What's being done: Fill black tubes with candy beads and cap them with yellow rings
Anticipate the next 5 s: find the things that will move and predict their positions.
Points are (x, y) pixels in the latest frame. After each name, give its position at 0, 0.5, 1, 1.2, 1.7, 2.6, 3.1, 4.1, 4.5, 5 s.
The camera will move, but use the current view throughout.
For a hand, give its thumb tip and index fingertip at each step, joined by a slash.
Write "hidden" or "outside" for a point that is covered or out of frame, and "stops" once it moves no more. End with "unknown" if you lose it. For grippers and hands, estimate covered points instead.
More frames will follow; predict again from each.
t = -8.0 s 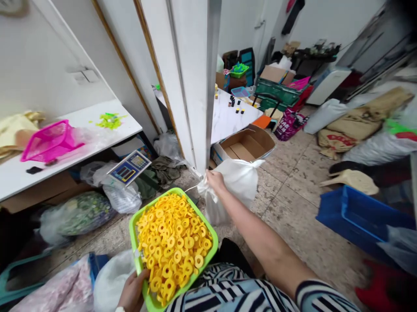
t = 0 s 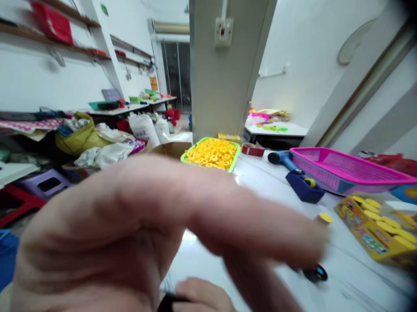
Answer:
black tube with candy beads: hidden (253, 244) (214, 236) (213, 233) (212, 233) (214, 239) (211, 239) (212, 241) (212, 243) (200, 232)
yellow ring cap: hidden hidden hidden hidden hidden (212, 241) (210, 239) (213, 239) (212, 243) (202, 230)

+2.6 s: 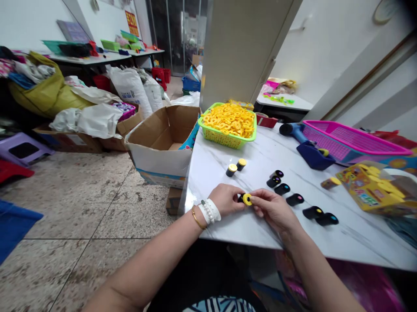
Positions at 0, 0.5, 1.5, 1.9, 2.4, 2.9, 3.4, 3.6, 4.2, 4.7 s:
black tube with candy beads: (242, 198) (241, 198) (243, 200) (242, 202) (228, 194) (222, 169) stops
black tube with candy beads: (327, 219) (327, 219) (327, 219) (327, 219) (327, 219) (327, 219) (264, 215) (224, 203) (225, 202) (225, 206)
yellow ring cap: (248, 199) (245, 198) (247, 198) (247, 201) (231, 191) (223, 165) stops
left hand: (247, 207)/(246, 203) (249, 207)/(248, 205) (253, 201)/(250, 192) (252, 212)/(249, 204) (233, 198)/(228, 194) (222, 174)/(216, 163) (236, 219)/(241, 201) (222, 212)/(231, 195) (225, 212)/(227, 203) (230, 211)/(230, 207)
right hand: (249, 198)/(250, 198) (246, 194)/(250, 198) (249, 194)/(253, 196) (252, 197)/(249, 197) (257, 205)/(257, 210) (327, 219)/(333, 203) (264, 222)/(261, 210) (238, 209)/(226, 190) (237, 124)/(241, 125) (228, 201)/(230, 200)

